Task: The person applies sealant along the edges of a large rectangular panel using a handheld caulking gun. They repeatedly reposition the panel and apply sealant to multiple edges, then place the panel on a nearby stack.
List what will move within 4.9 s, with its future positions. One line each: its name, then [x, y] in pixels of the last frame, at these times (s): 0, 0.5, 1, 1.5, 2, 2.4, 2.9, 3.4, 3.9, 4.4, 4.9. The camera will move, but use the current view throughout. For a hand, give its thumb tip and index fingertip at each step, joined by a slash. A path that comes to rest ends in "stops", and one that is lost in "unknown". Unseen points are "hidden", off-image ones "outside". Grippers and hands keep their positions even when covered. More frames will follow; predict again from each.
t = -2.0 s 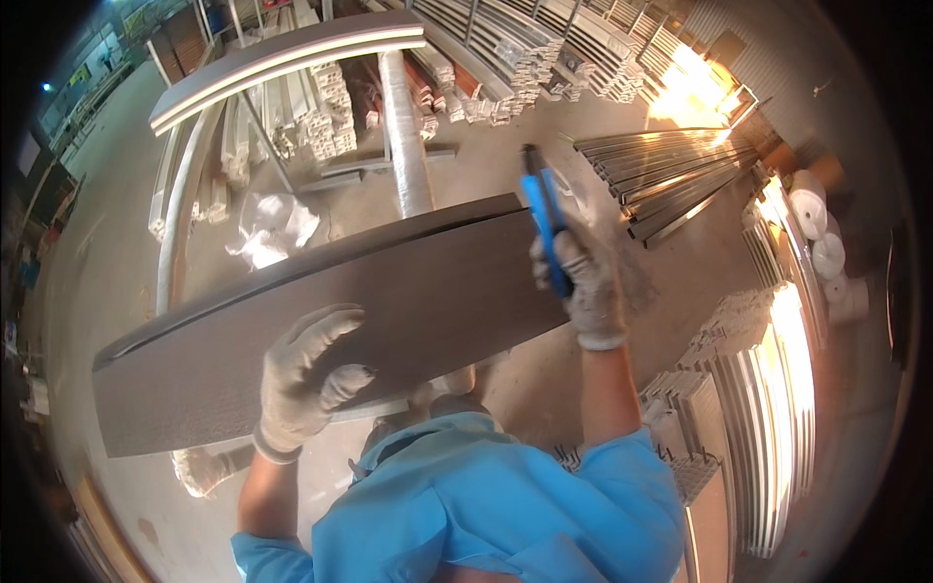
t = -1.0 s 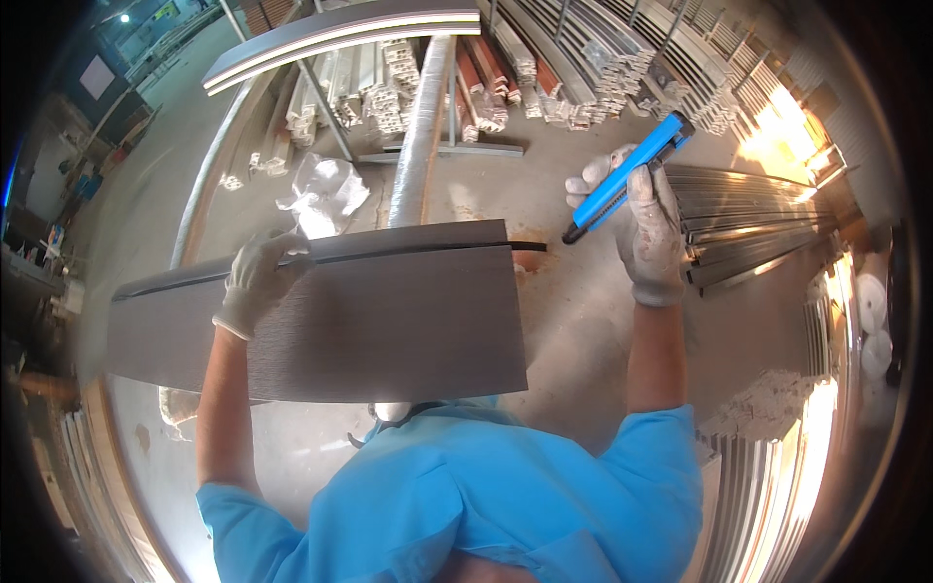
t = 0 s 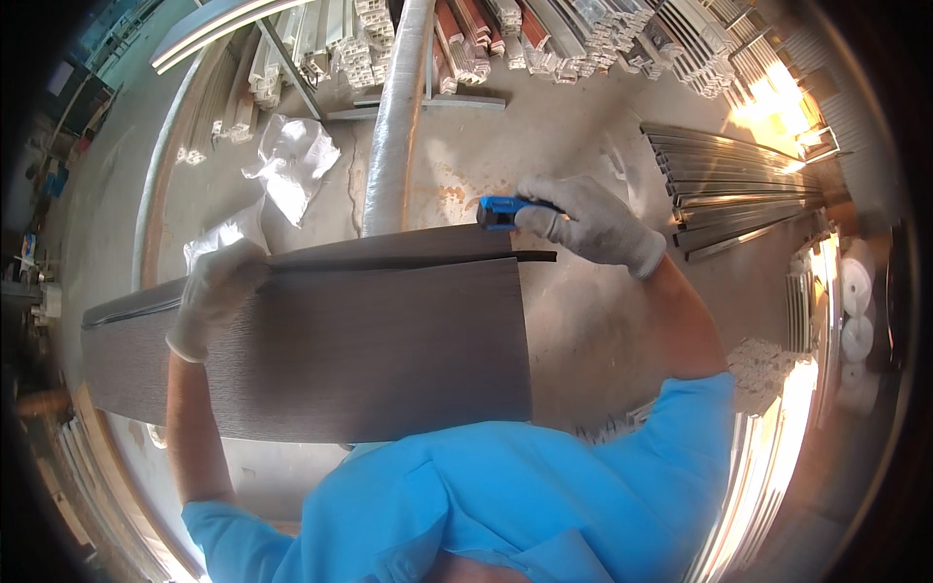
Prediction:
blue utility knife: [510, 213] [450, 246] [559, 243] [474, 242] [349, 253] [337, 259] [225, 268] [203, 270] [217, 264] [208, 275] [150, 291]
black rubber seal strip: [306, 267] [304, 283] [321, 277] [295, 285] [262, 280] [232, 280] [200, 289] [184, 278] [156, 291] [157, 304] [151, 303]
left hand: [264, 274]/[258, 267] [270, 279]/[269, 283] [268, 278]/[265, 285] [282, 275]/[275, 279] [230, 279]/[228, 276] [154, 287]/[152, 301] [158, 280]/[159, 287] [166, 276]/[169, 274] [102, 301]/[103, 299] [94, 313]/[100, 313] [95, 310]/[102, 309]
right hand: [516, 220]/[519, 206] [449, 252]/[480, 241] [560, 250]/[579, 244] [474, 248]/[487, 234] [357, 260]/[368, 242] [336, 266]/[356, 250] [224, 277]/[241, 259] [198, 279]/[216, 259] [216, 273]/[223, 256] [204, 287]/[211, 271] [147, 298]/[158, 282]

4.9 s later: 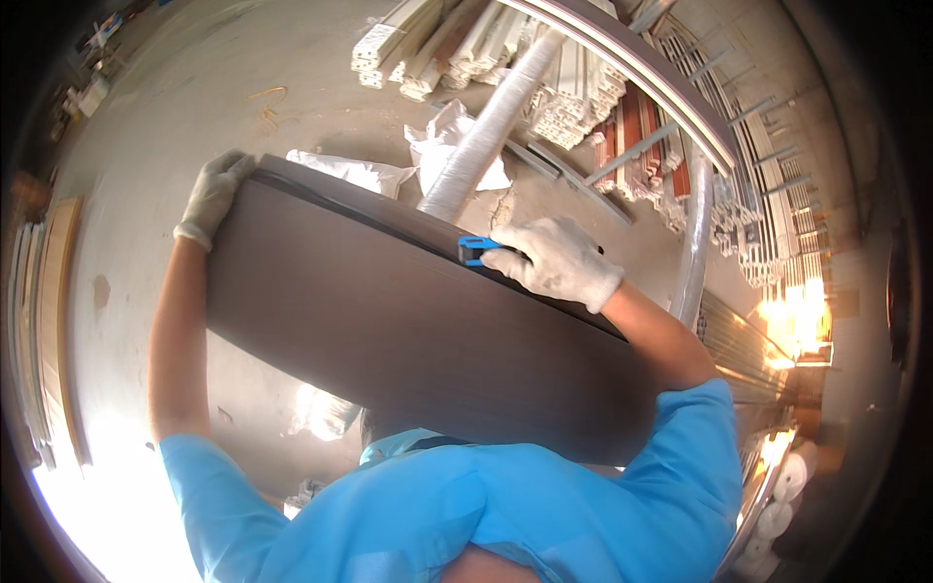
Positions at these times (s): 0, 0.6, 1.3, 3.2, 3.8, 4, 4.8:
blue utility knife: [483, 249] [365, 183] [307, 162] [326, 170] [265, 359] [179, 293] [223, 274]
black rubber seal strip: [423, 245] [404, 217] [404, 213] [437, 222] [477, 260] [464, 267] [466, 267]
long black rubber seal strip: hidden hidden hidden hidden [221, 276] [204, 284] [210, 228]
left hand: [249, 159]/[252, 165] [261, 171]/[269, 172] [266, 171]/[270, 170] [262, 176]/[273, 181] [225, 226]/[239, 217] [198, 285]/[229, 222] [221, 215]/[249, 215]
right hand: [488, 259]/[499, 249] [357, 193]/[384, 185] [304, 174]/[331, 164] [316, 180]/[345, 167] [261, 359]/[331, 319] [198, 320]/[219, 318] [197, 300]/[212, 300]

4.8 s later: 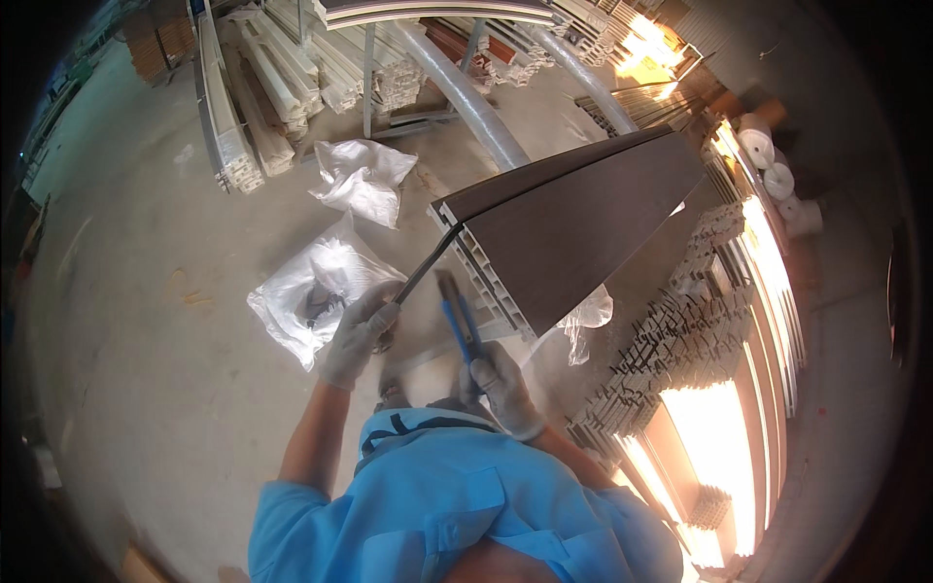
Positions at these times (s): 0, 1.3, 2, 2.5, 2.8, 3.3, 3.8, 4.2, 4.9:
blue utility knife: [461, 326] [541, 385] [667, 278] [669, 218] [669, 211] [680, 221] [725, 292] [754, 410] [669, 501]
dark brown rectangular panel: [583, 219] [583, 219] [620, 196] [631, 192] [636, 189] [679, 191] [752, 255] [799, 395] [704, 442]
black rubber seal strip: [561, 175] [565, 170] [597, 158] [618, 151] [624, 151] [664, 153] [744, 216] [802, 366] [704, 431]
long black rubber seal strip: [383, 335] [405, 346] [464, 326] [457, 336] [313, 278] [349, 292] [519, 349] [604, 395] [617, 358]
left hand: [394, 307]/[400, 291] [331, 276]/[352, 281] [360, 251]/[364, 250] [335, 269]/[343, 270] [349, 263]/[352, 267] [387, 270]/[372, 265] [406, 276]/[412, 273] [658, 295]/[645, 290] [643, 341]/[625, 346]
right hand: [470, 365]/[466, 358] [535, 390]/[532, 391] [657, 270]/[644, 268] [661, 211]/[644, 210] [660, 208]/[645, 210] [670, 217]/[657, 215] [723, 283]/[708, 276] [754, 400]/[745, 394] [671, 490]/[663, 487]

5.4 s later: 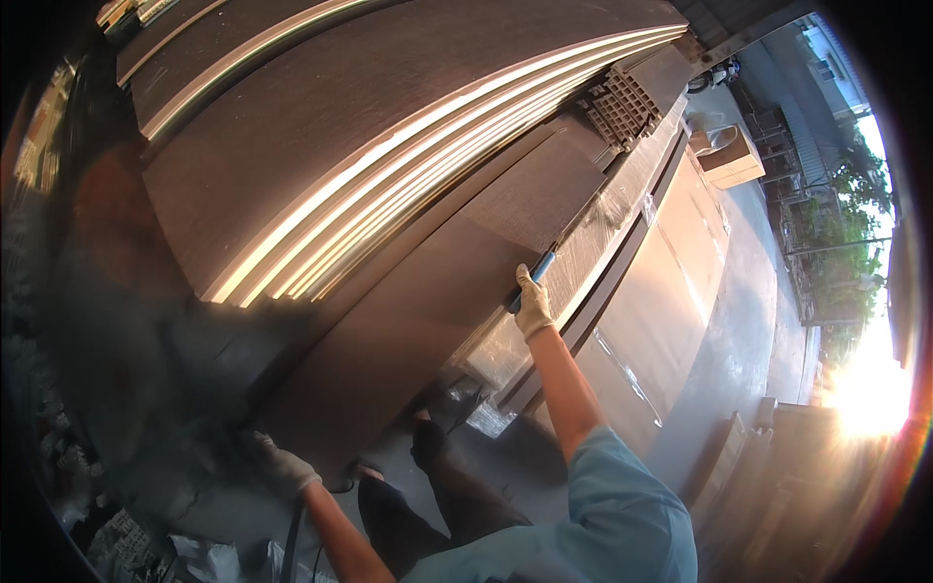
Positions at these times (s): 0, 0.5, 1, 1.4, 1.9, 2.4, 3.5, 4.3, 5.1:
blue utility knife: [541, 268] [549, 238] [562, 284] [503, 351] [270, 441] [154, 553] outside outside outside
dark brown rectangular panel: [437, 299] [463, 255] [491, 229] [497, 252] [497, 252] hidden hidden hidden hidden
black rubber seal strip: [415, 255] [438, 225] [463, 201] [453, 202] hidden hidden hidden hidden hidden
long black rubber seal strip: [293, 539] [300, 510] [304, 514] [310, 536] [316, 557] outside outside outside outside
left hand: [255, 435]/[252, 425] [299, 378]/[299, 376] [345, 322]/[350, 329] [331, 398]/[337, 401] [327, 582]/[338, 576] outside outside outside outside
right hand: [520, 263]/[510, 272] [529, 239]/[529, 251] [550, 287]/[547, 296] [511, 364]/[512, 377] [297, 469]/[282, 447] [159, 563]/[150, 545] unknown

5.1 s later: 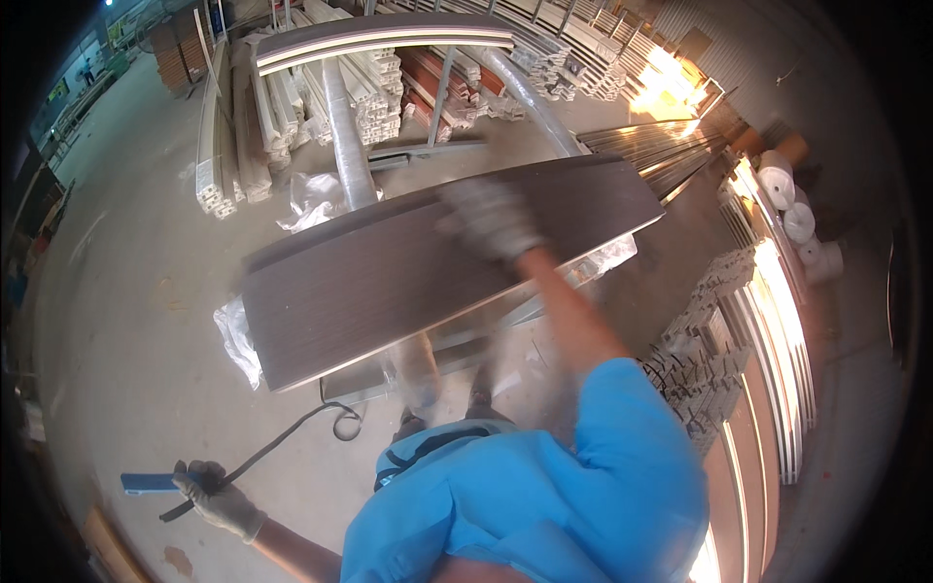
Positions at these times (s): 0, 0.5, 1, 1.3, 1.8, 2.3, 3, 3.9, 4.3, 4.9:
blue utility knife: [157, 482] [183, 489] [184, 564] [129, 551] [96, 145] [141, 257] hidden [464, 118] [461, 163] [458, 183]
long black rubber seal strip: [299, 423] [318, 426] [324, 476] [283, 480] [196, 307] [212, 345] [202, 450] [328, 229] [328, 245] [301, 251]
left hand: [173, 480]/[178, 459] [205, 482]/[208, 462] [201, 545]/[197, 527] [139, 548]/[134, 537] [132, 194]/[134, 195] [173, 284]/[171, 282] [78, 376]/[77, 373] [430, 179]/[429, 147] [405, 223]/[401, 211] [413, 250]/[394, 216]
right hand: [466, 231]/[471, 206] [501, 194]/[515, 177] [241, 362]/[224, 320] [457, 220]/[449, 197] [565, 154]/[554, 148] [652, 174]/[663, 176] [601, 173]/[607, 162] [464, 123]/[437, 119] [465, 188]/[462, 185] [449, 214]/[451, 217]

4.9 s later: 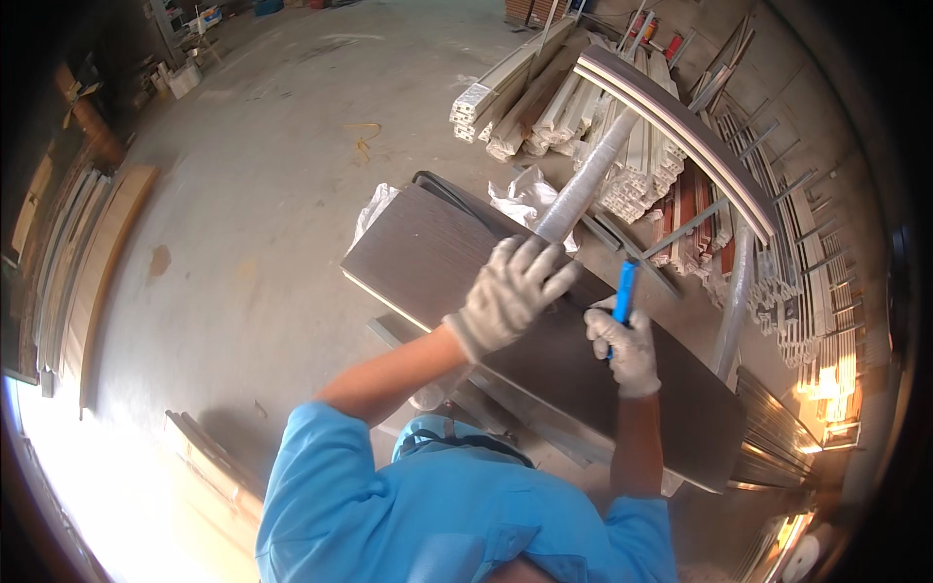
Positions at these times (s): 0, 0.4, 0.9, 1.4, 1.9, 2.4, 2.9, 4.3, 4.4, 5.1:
blue utility knife: [624, 299] [662, 341] [664, 350] [661, 364] [716, 401] [766, 413] [746, 411] [757, 409] [757, 406] [739, 405]
long black rubber seal strip: [474, 214] [518, 253] [533, 271] [523, 269] [570, 300] [687, 371] [686, 371] [710, 387] [710, 387] [702, 380]
left hand: [543, 305]/[558, 268] [273, 221]/[260, 208] [409, 256]/[403, 233] [355, 256]/[343, 233] [622, 373]/[642, 357] [720, 401]/[723, 395] [719, 403]/[723, 396] [721, 433]/[734, 420] [722, 432]/[734, 419] [723, 420]/[728, 413]
right hand: [593, 312]/[592, 316] [632, 352]/[630, 351] [638, 365]/[635, 363] [636, 382]/[635, 381] [689, 415]/[689, 414] [749, 423]/[746, 421] [733, 419]/[728, 418] [757, 417]/[753, 406] [756, 415]/[753, 403] [740, 412]/[739, 397]

